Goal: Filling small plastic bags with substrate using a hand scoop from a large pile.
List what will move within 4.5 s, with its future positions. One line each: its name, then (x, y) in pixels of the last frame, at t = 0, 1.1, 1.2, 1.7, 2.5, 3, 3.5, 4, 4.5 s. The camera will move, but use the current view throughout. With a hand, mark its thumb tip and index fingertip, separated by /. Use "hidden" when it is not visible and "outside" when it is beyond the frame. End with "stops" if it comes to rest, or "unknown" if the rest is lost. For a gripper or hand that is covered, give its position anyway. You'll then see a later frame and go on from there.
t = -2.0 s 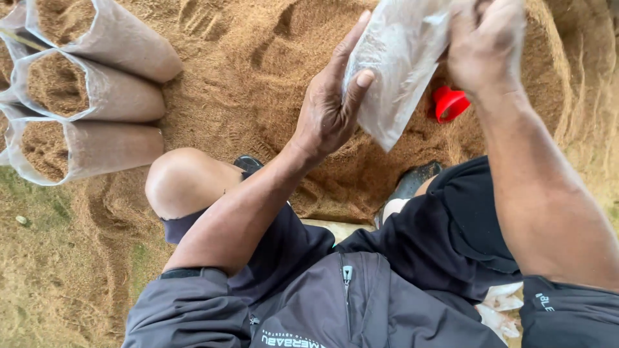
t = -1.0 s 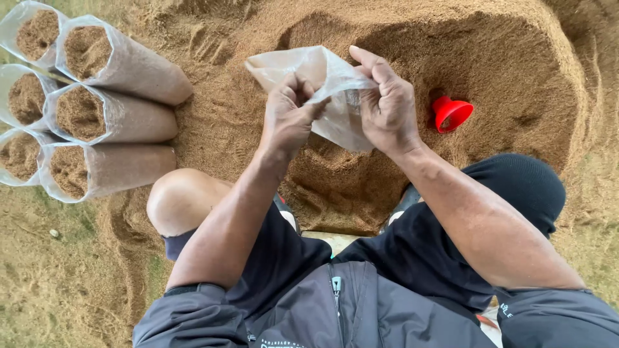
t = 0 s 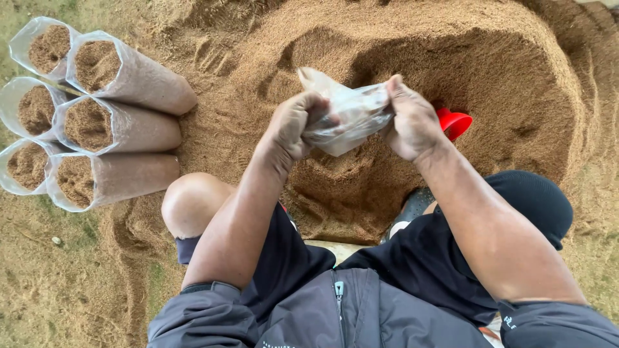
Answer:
clear plastic bag: (346, 114) (362, 87) (358, 89) (362, 108) (343, 105) (367, 112) (356, 123) (345, 129) (315, 77)
left hand: (328, 103)/(324, 104) (341, 89)/(325, 81) (333, 86)/(330, 86) (334, 99)/(330, 101) (319, 80)/(327, 85) (358, 113)/(349, 110) (340, 121)/(354, 107) (327, 111)/(340, 96) (279, 76)/(284, 52)
right hand: (388, 77)/(368, 95) (388, 75)/(379, 87) (383, 82)/(375, 96) (407, 78)/(391, 87) (362, 106)/(369, 101) (380, 90)/(378, 91) (362, 110)/(353, 107) (344, 112)/(349, 104) (356, 140)/(336, 118)

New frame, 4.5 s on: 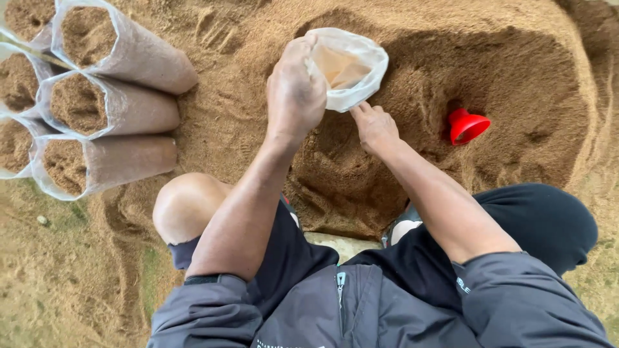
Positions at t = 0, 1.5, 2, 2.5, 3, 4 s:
clear plastic bag: (346, 70) (370, 112) (371, 106) (372, 106) (379, 102) (383, 119)
red plastic scoop: (467, 126) (468, 124) (450, 112) (402, 144) (410, 127) (401, 142)
left hand: (306, 66)/(313, 38) (347, 107)/(358, 91) (349, 107)/(357, 97) (355, 111)/(353, 92) (356, 111)/(359, 87) (365, 129)/(372, 94)
right hand: (373, 136)/(353, 111) (446, 124)/(475, 129) (454, 128)/(462, 122) (408, 145)/(409, 138) (418, 135)/(421, 135) (409, 131)/(409, 135)

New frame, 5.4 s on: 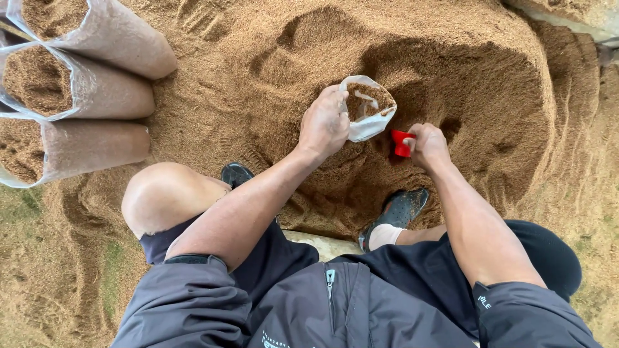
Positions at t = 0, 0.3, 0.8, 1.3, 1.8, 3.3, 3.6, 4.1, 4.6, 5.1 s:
clear plastic bag: (367, 108) (369, 111) (371, 111) (368, 123) (362, 119) (362, 126) (364, 126) (355, 125) (358, 127) (348, 123)
red plastic scoop: (403, 142) (407, 135) (436, 112) (390, 145) (399, 113) (400, 159) stops
left hand: (345, 113)/(347, 92) (346, 113)/(351, 87) (343, 120)/(352, 84) (343, 135)/(361, 96) (356, 92)/(351, 80) (340, 129)/(353, 103) (337, 126)/(352, 100) (334, 109)/(346, 108) (335, 119)/(348, 108) (327, 110)/(340, 104)
right hand: (405, 146)/(407, 143) (411, 138)/(412, 138) (433, 123)/(432, 125) (392, 139)/(395, 138) (426, 105)/(423, 108) (339, 110)/(333, 111) (331, 112)/(327, 111) (329, 117)/(328, 114) (334, 125)/(336, 121) (354, 118)/(343, 111)

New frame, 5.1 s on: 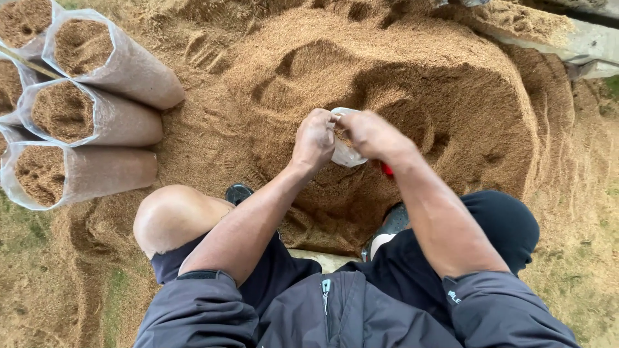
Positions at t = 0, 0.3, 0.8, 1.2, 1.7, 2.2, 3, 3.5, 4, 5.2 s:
clear plastic bag: (346, 140) (352, 137) (353, 136) (353, 136) (357, 136) (362, 135) (359, 141) (360, 137) stops
red plastic scoop: (389, 168) (397, 164) (390, 159) (382, 138) (386, 126) (407, 123) (367, 143) (412, 109) (393, 147) (409, 132)
left hand: (327, 130)/(339, 124) (333, 133)/(337, 123) (326, 139)/(336, 121) (328, 139)/(338, 124) (334, 137)/(341, 120) (337, 132)/(348, 113) (337, 137)/(355, 115) (337, 133)/(347, 120) stops
right hand: (352, 136)/(341, 130) (394, 160)/(402, 152) (401, 159)/(396, 154) (386, 139)/(386, 129) (390, 131)/(394, 130) (426, 132)/(424, 133) (380, 145)/(377, 141) (429, 109)/(427, 109) (397, 151)/(399, 145) (417, 144)/(413, 143)

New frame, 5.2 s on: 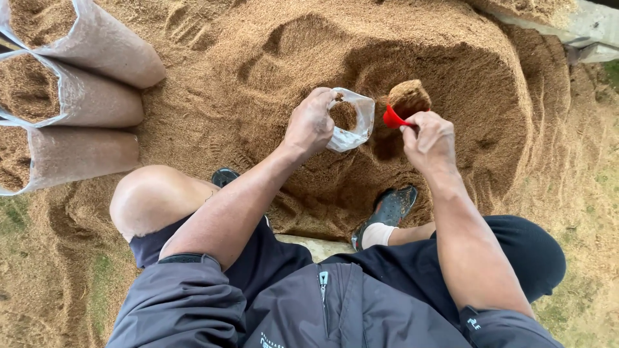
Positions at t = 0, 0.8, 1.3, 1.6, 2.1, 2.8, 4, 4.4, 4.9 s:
clear plastic bag: (350, 119) (351, 117) (357, 116) (346, 108) (338, 113) (351, 114) (351, 115) (347, 117) (346, 120)
red plastic scoop: (398, 115) (388, 129) stops
left hand: (325, 114)/(335, 98) (329, 110)/(336, 95) (340, 113)/(349, 92) (322, 113)/(337, 99) (321, 115)/(331, 99) (329, 110)/(345, 98) (324, 113)/(339, 102) (323, 111)/(334, 112) (321, 119)/(330, 100)
right hand: (408, 129)/(404, 127) (379, 111)/(382, 112) (330, 165)/(339, 137) (327, 163)/(339, 139) (325, 138)/(326, 141) (336, 111)/(335, 109) (330, 116)/(324, 106) (335, 108)/(325, 101) (375, 118)/(376, 113)

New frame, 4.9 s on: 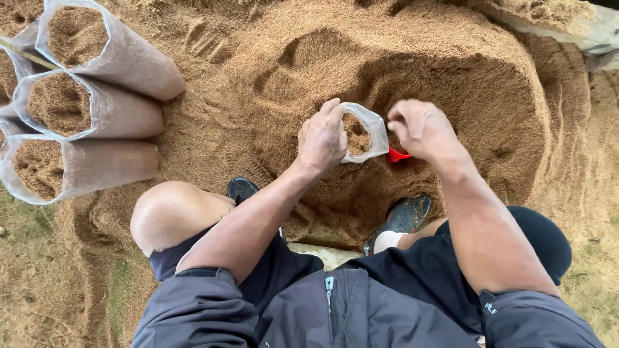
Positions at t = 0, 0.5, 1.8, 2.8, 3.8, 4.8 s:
red plastic scoop: (399, 154) (397, 146) (380, 129) hidden (407, 153) (407, 153)
left hand: (337, 131)/(345, 113) (337, 133)/(349, 108) (338, 133)/(354, 113) (343, 140)/(361, 117) (343, 123)/(351, 126) (339, 126)/(348, 120)
right hand: (390, 130)/(390, 125) (399, 153)/(402, 153) (411, 124)/(405, 133) (369, 137)/(358, 138) (347, 145)/(349, 142) (349, 149)/(349, 133)

